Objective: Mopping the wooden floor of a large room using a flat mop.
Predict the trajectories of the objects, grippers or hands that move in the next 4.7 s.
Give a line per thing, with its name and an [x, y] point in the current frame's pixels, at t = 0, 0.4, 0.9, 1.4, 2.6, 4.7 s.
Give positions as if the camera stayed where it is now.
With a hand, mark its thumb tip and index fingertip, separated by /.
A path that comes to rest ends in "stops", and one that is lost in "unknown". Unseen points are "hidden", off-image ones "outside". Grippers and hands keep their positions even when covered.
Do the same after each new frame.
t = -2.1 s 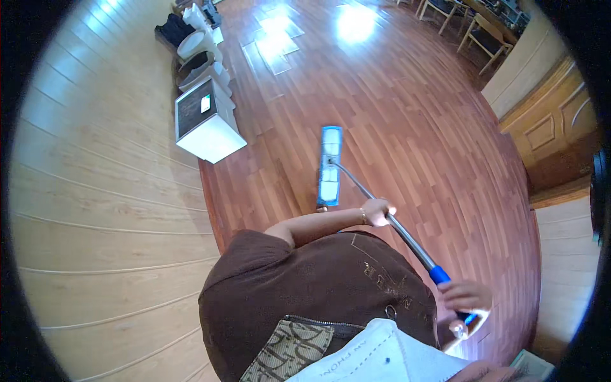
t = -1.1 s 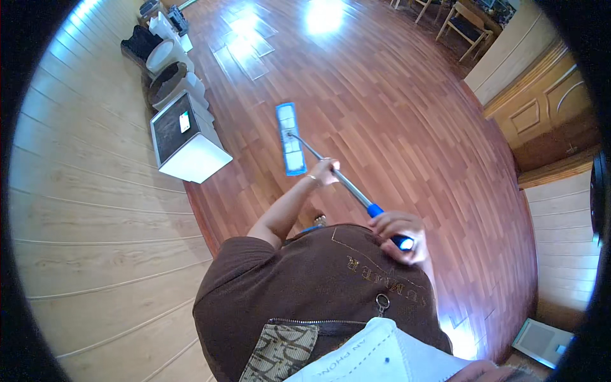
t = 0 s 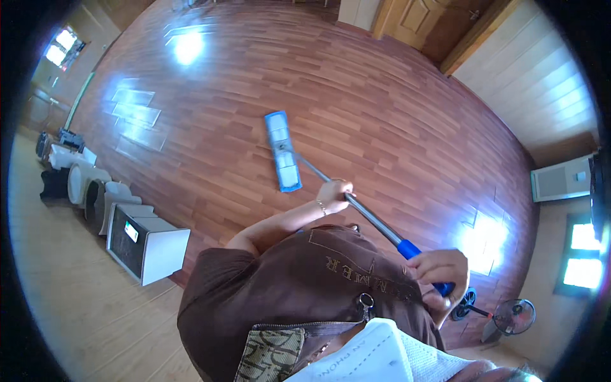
flat mop with blue head and metal handle: [284, 149] [363, 166] [329, 129] [244, 129] [177, 161] [173, 115]
left hand: [353, 196]/[345, 196] [401, 249]/[401, 241] [388, 191]/[385, 187] [299, 136]/[293, 139] [231, 155]/[227, 158] [226, 128]/[225, 129]
right hand: [421, 297]/[424, 279] [414, 359]/[421, 343] [427, 298]/[431, 278] [354, 165]/[356, 148] [261, 136]/[260, 134] [248, 124]/[244, 120]

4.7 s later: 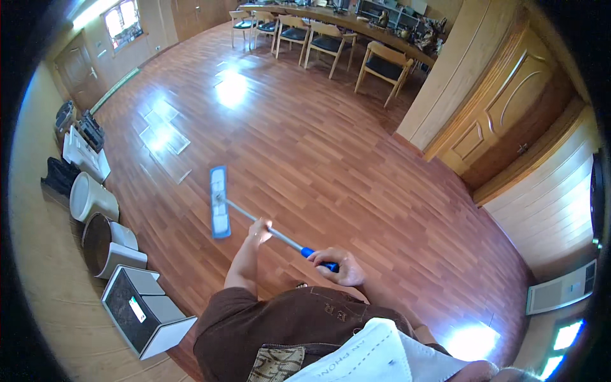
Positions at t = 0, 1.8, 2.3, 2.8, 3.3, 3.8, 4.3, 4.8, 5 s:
flat mop with blue head and metal handle: [221, 199] [430, 325] [431, 321] [429, 374] outside outside outside outside outside
left hand: [267, 227]/[266, 227] [367, 221]/[386, 210] [399, 210]/[399, 209] [422, 314]/[429, 320] outside/[442, 379] outside outside outside outside
right hand: [318, 273]/[315, 267] [377, 259]/[382, 249] [380, 261]/[379, 264] [401, 323]/[405, 325] [428, 362]/[435, 368] outside outside unknown

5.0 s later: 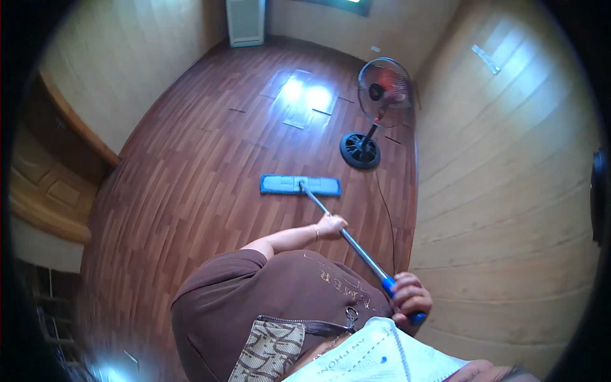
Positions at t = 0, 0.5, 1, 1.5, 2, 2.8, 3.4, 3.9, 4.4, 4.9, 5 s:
flat mop with blue head and metal handle: [302, 184] [278, 147] [261, 143] [240, 191] [226, 235] [245, 240] [228, 294] [222, 348] outside outside outside
left hand: [342, 237]/[340, 235] [326, 182]/[323, 181] [317, 164]/[319, 164] [307, 166]/[304, 164] [255, 205]/[251, 209] [250, 159]/[248, 163] [217, 225]/[215, 229] [214, 284]/[211, 298] [213, 319]/[205, 336] [204, 307]/[187, 340] [210, 307]/[194, 329]
right hand: [394, 323]/[402, 310] [392, 208]/[394, 204] [406, 131]/[403, 143] [424, 66]/[408, 70] [327, 82]/[321, 97] [305, 29]/[292, 42] [255, 90]/[241, 111] [209, 223]/[205, 218] [218, 316]/[210, 313] [239, 314]/[245, 346] [241, 321]/[247, 346]

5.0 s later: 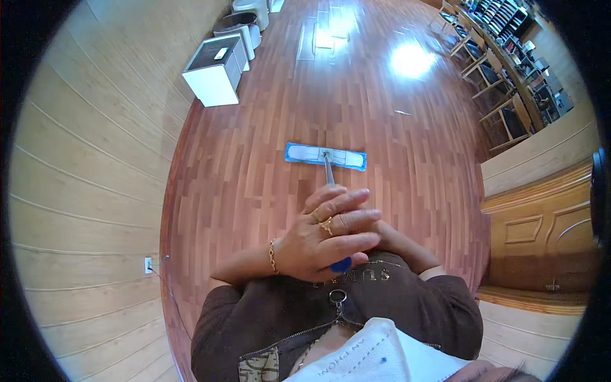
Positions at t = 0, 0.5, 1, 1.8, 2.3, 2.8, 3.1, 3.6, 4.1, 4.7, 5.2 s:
flat mop with blue head and metal handle: [327, 156] [329, 127] [329, 85] [326, 74] [319, 60] [301, 60] [293, 55] [303, 43] [323, 35] [323, 24] [308, 18]
left hand: [357, 260]/[369, 238] [340, 237]/[321, 226] [342, 170]/[330, 162] [332, 150]/[303, 133] [331, 114]/[319, 108] [285, 87]/[258, 86] [282, 81]/[263, 81] [288, 84]/[279, 82] [253, 26]/[250, 33] [295, 20]/[282, 24] [277, 12]/[268, 13]
right hand: [325, 242]/[313, 219] [310, 172]/[313, 174] [312, 142]/[312, 141] [293, 142]/[297, 136] [308, 106]/[310, 106] [266, 123]/[276, 118] [268, 115]/[268, 112] [279, 99]/[280, 96] [270, 84]/[273, 82] [294, 61]/[294, 59] [280, 58]/[279, 57]

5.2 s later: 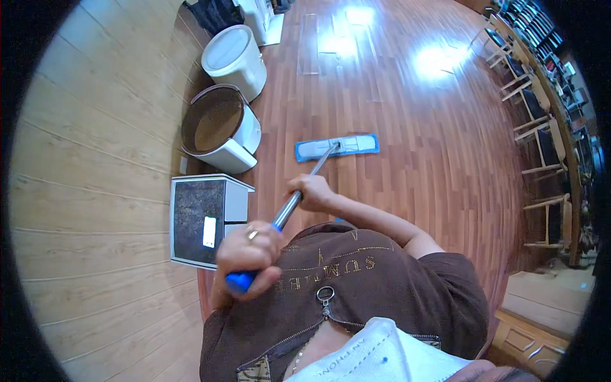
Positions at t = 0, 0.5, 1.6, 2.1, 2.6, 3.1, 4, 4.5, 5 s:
flat mop with blue head and metal handle: [337, 146] [309, 121] [361, 92] [359, 65] [359, 51] [332, 55] [327, 34] [344, 23] [346, 22]
left hand: [283, 273]/[264, 270] [266, 250]/[252, 249] [231, 204]/[229, 183] [327, 120]/[304, 112] [350, 118]/[339, 112] [276, 83]/[248, 90] [314, 65]/[306, 66] [266, 27]/[262, 35] outside/[270, 6]
right hand: [296, 198]/[293, 196] [277, 189]/[274, 186] [285, 156]/[294, 154] [317, 115]/[322, 114] [340, 107]/[341, 103] [284, 125]/[284, 121] [300, 92]/[301, 90] [291, 82]/[291, 79] [304, 69]/[303, 63]

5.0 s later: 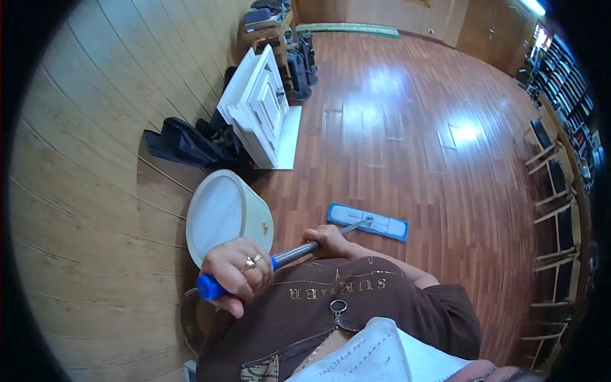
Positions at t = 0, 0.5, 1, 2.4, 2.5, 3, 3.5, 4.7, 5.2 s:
flat mop with blue head and metal handle: [368, 222] [336, 185] [335, 136] [370, 113] [367, 110] [366, 100] [342, 83] [386, 66] [389, 57]
left hand: [240, 319]/[243, 300] [246, 298]/[241, 287] [291, 215]/[288, 215] [352, 126]/[338, 125] [364, 117]/[348, 118] [346, 97]/[338, 105] [292, 84]/[291, 82] [309, 25]/[319, 28] [340, 31]/[340, 35]
right hand: [306, 249]/[306, 242] [288, 233]/[286, 229] [301, 190]/[300, 189] [340, 152]/[346, 152] [346, 146]/[352, 146] [344, 135]/[348, 135] [301, 140]/[298, 139] [325, 97]/[328, 96] [344, 87]/[348, 88]

